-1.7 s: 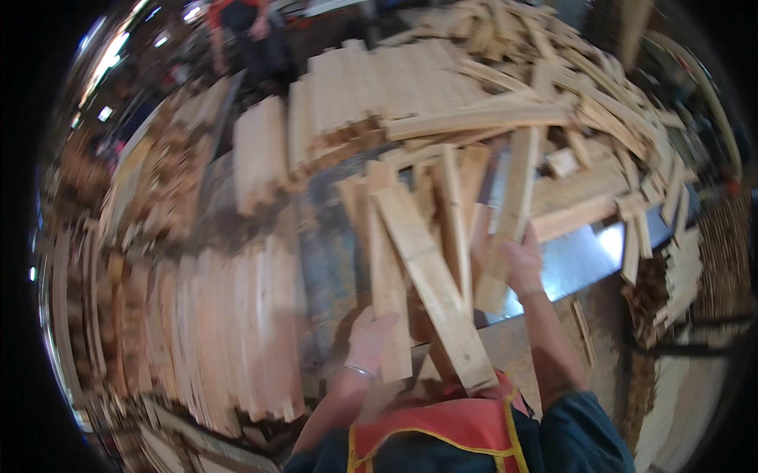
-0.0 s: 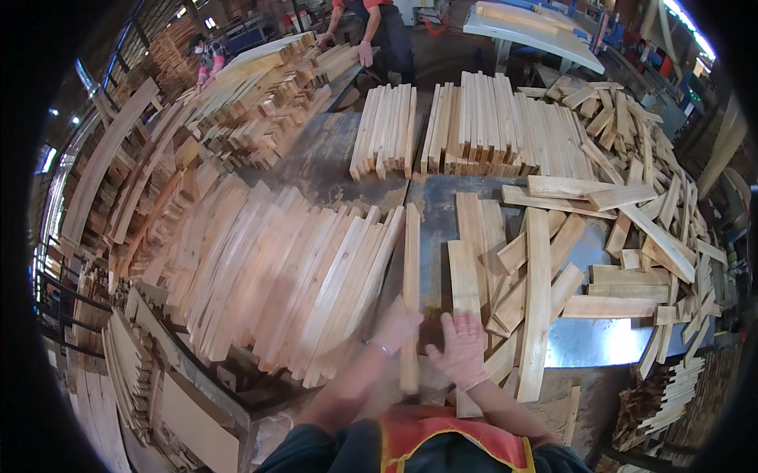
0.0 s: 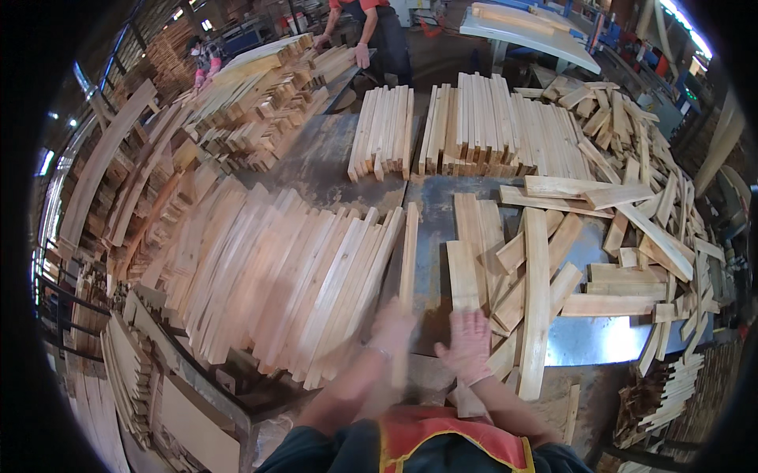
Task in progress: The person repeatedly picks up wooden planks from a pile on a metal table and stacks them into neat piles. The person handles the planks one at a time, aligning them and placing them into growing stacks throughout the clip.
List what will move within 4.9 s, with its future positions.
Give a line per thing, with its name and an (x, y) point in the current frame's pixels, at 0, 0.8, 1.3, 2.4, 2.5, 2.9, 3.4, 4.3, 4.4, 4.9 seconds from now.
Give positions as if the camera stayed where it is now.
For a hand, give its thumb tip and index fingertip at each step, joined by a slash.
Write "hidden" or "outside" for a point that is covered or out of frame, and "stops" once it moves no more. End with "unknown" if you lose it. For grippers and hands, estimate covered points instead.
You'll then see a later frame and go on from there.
pale wooden plank: (406, 290) (379, 292) hidden hidden hidden hidden hidden hidden hidden hidden
pale wooden plank: (464, 310) (376, 298) (409, 275) (409, 275) (409, 275) hidden hidden hidden hidden hidden
long pale wooden plank: (534, 303) (534, 303) (530, 255) (453, 282) (426, 271) (407, 275) (407, 275) hidden hidden hidden
tan wooden plank: (541, 270) (541, 270) (541, 270) (541, 270) (541, 270) (543, 271) (536, 287) (534, 269) (595, 212) (637, 213)
tan wooden plank: hidden hidden hidden (532, 239) (532, 239) (532, 239) (486, 252) (407, 274) stops
wide pale wooden plank: hidden hidden (600, 201) (600, 201) (600, 201) (600, 201) (600, 201) (600, 201) (600, 201) (579, 206)
left hand: (414, 315)/(404, 299) (281, 361)/(282, 360) (396, 348)/(377, 313) (429, 333)/(421, 316) (405, 325)/(395, 305) (481, 275)/(473, 247) (450, 287)/(452, 283) (469, 335)/(463, 315) (477, 330)/(465, 303) (506, 323)/(491, 289)
right hand: (445, 346)/(459, 310) (385, 317)/(400, 290) (513, 345)/(536, 320) (497, 317)/(503, 302) (517, 326)/(523, 313) (534, 296)/(532, 292) (527, 301)/(522, 293) (520, 303)/(515, 292) (588, 236)/(579, 230) (569, 202)/(566, 207)

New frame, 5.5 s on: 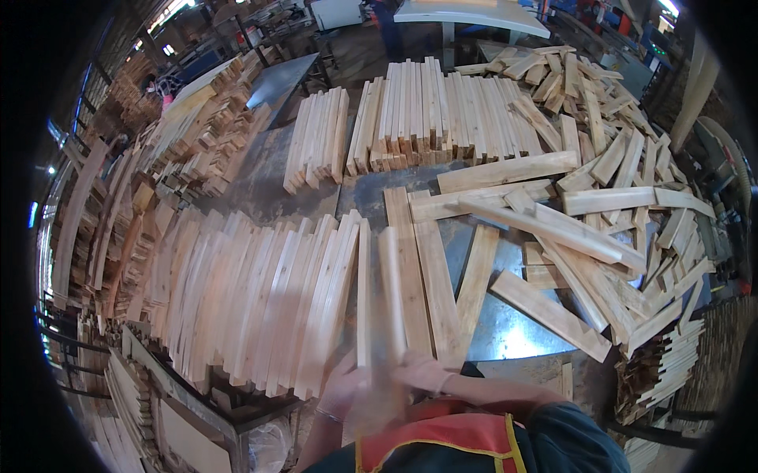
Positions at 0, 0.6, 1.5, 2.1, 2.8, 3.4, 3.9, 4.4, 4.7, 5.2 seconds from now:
wide pale wooden plank: (393, 298) (366, 295) (349, 318) (349, 318) hidden hidden hidden hidden hidden hidden
pale wooden plank: (364, 298) (336, 303) (336, 303) hidden hidden hidden hidden hidden hidden hidden
long tan wooden plank: (407, 270) (407, 270) (407, 270) (381, 289) (385, 290) (372, 275) (355, 299) hidden hidden hidden
long pale wooden plank: (439, 290) (439, 290) (433, 266) (406, 305) (405, 308) (387, 289) (375, 310) (375, 310) (375, 310) hidden
yellowish wooden plank: (474, 290) (474, 290) (474, 290) (474, 290) (474, 290) (474, 290) (474, 290) (443, 298) (433, 303) (374, 297)
pair of wooden planks: hidden hidden hidden hidden hidden (553, 287) (554, 286) (545, 269) (490, 298) (400, 293)
left hand: (364, 371)/(360, 349) (364, 362)/(340, 332) (405, 337)/(392, 330) (400, 348)/(381, 329) (396, 364)/(366, 327) (371, 341)/(341, 314) (436, 364)/(414, 330) (433, 347)/(430, 327) (432, 358)/(432, 336) (395, 364)/(378, 332)
right hand: (388, 370)/(397, 363) (534, 269)/(536, 244) (425, 280)/(447, 266) (415, 329)/(418, 314) (513, 121)/(508, 118) (382, 362)/(385, 346) (558, 312)/(575, 282) (563, 298)/(568, 283) (485, 326)/(497, 316) (484, 337)/(487, 313)

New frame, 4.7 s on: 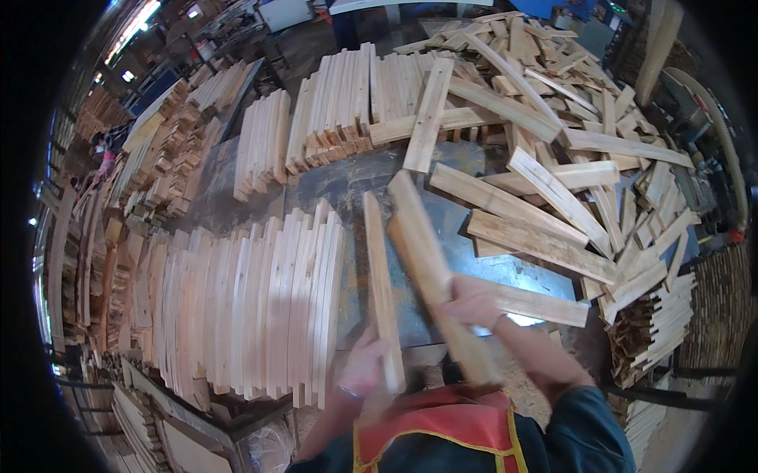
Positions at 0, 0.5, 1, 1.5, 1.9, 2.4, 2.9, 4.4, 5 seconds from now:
yellowish wooden plank: (381, 290) (327, 290) hidden hidden hidden hidden hidden hidden hidden
pair of wooden planks: (438, 278) (350, 283) (344, 284) (344, 284) hidden hidden hidden hidden hidden
smooth pale wooden plank: (521, 303) (514, 299) (443, 288) (357, 273) (356, 279) hidden hidden hidden hidden
tan wooden plank: (541, 246) (541, 246) (538, 256) (462, 261) (366, 285) (366, 280) (366, 280) hidden hidden
long yellowish wooden plank: hidden hidden hidden (448, 130) (448, 130) (442, 137) (461, 190) (412, 274) (386, 283)
pale wooden plank: hidden hidden hidden (536, 211) (536, 211) (536, 211) (536, 211) (540, 214) (491, 232)
left hand: (387, 345)/(387, 322) (358, 354)/(336, 324) (450, 318)/(454, 305) (359, 339)/(342, 316) (382, 346)/(357, 320) (367, 343)/(361, 323) (380, 343)/(364, 318) (426, 319)/(406, 303) (409, 346)/(380, 322)
right hand: (439, 307)/(453, 295) (441, 318)/(442, 293) (488, 286)/(492, 254) (479, 289)/(478, 268) (376, 306)/(373, 301) (430, 158)/(436, 163) (469, 228)/(471, 219) (499, 216)/(501, 188) (484, 226)/(486, 216)

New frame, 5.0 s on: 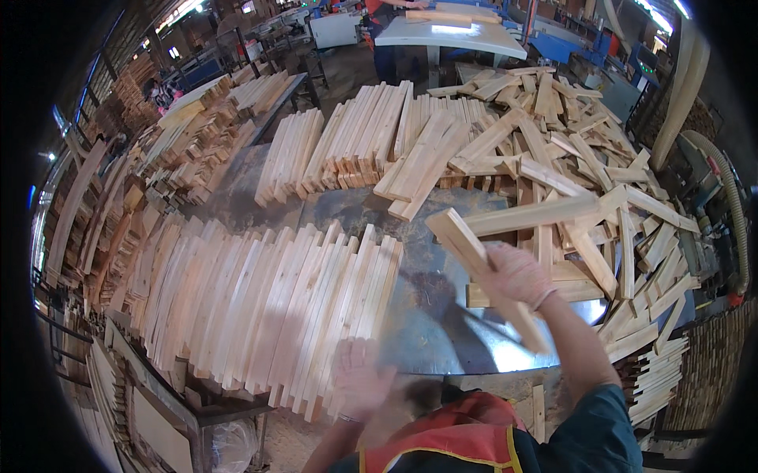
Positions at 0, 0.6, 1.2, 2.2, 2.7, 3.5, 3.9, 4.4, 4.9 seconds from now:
pale wooden plank: (488, 278) (386, 304) (390, 310) hidden hidden hidden hidden hidden hidden
pair of pale wooden planks: (424, 160) (418, 165) (431, 285) (385, 324) (385, 324) hidden hidden hidden hidden
long wooden plank: (527, 216) (527, 216) (527, 216) (484, 297) (455, 304) (434, 313) (434, 313) hidden hidden
tan wooden plank: (544, 242) (544, 242) (544, 242) (544, 242) (538, 254) (519, 203) stops
yellowish wooden plank: hidden (587, 225) (587, 225) (587, 225) (587, 225) (587, 225) (511, 268) (424, 310) (426, 315)
tan wooden plank: hidden hidden hidden hidden hidden hidden hidden (507, 215) (493, 327)
left hand: (391, 371)/(368, 342) (383, 361)/(369, 333) (437, 364)/(419, 342) (468, 348)/(470, 345) (434, 371)/(433, 354) (412, 365)/(400, 341) (500, 342)/(482, 318) (416, 362)/(402, 336) (449, 367)/(432, 333)
right hand: (483, 271)/(487, 262) (411, 200)/(418, 204) (430, 379)/(435, 355) (495, 259)/(504, 234) (518, 288)/(536, 260) (518, 283)/(526, 267) (518, 327)/(528, 299) (505, 239)/(496, 239) (475, 411)/(467, 403)

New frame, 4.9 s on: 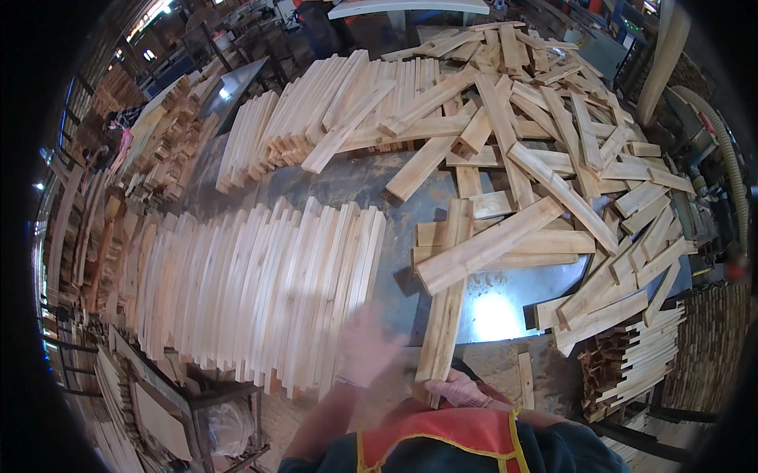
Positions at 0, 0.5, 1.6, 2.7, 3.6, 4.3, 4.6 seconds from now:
tan wooden plank: (445, 293) (401, 273) (374, 283) hidden hidden hidden hidden
wide pale wooden plank: (488, 245) (479, 241) (511, 52) hidden hidden hidden hidden
bundle of wooden planks: hidden hidden (343, 299) (343, 299) (383, 290) (225, 143) (264, 287)
left hand: (396, 337)/(374, 302) (391, 341)/(366, 301) (425, 314)/(408, 287) (318, 373)/(295, 371) (368, 294)/(341, 294) (207, 251)/(161, 223) (237, 323)/(227, 291)
right hand: (425, 385)/(420, 375) (485, 236)/(478, 236) (496, 205)/(503, 178) (471, 287)/(463, 268) (412, 283)/(419, 273) (276, 218)/(290, 181) (297, 304)/(292, 281)

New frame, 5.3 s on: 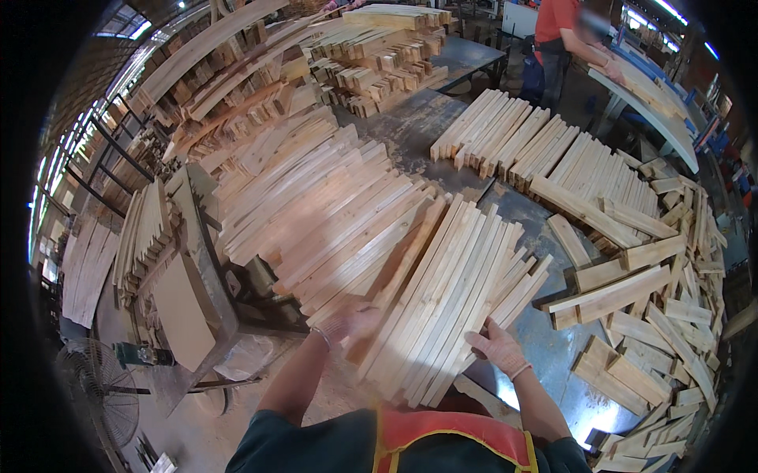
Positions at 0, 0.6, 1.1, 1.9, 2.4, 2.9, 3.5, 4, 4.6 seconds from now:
bundle of wooden planks: (438, 302) (453, 291) (450, 299) (524, 158) (530, 138) stops
brownish wooden plank: (400, 272) (639, 201) hidden hidden hidden hidden hidden hidden hidden
long pale wooden plank: hidden hidden (603, 292) (603, 292) (603, 292) (605, 294) (584, 345) (521, 310) (491, 336)
tan wooden plank: hidden hidden hidden hidden hidden hidden (601, 299) (600, 295) (524, 366)
left hand: (379, 314)/(377, 317) (433, 292)/(415, 265) (419, 322)/(407, 312) (520, 149)/(511, 150) (498, 174)/(500, 154) (419, 289)/(421, 255) (463, 371)/(470, 340) (479, 364)/(483, 337) (433, 358)/(423, 327)
right hand: (469, 335)/(478, 321) (626, 236)/(629, 230) (458, 335)/(465, 344) (550, 173)/(556, 173) (566, 210)/(584, 201) (581, 292)/(593, 311) (511, 389)/(513, 377) (576, 293)/(578, 291) (498, 408)/(515, 391)

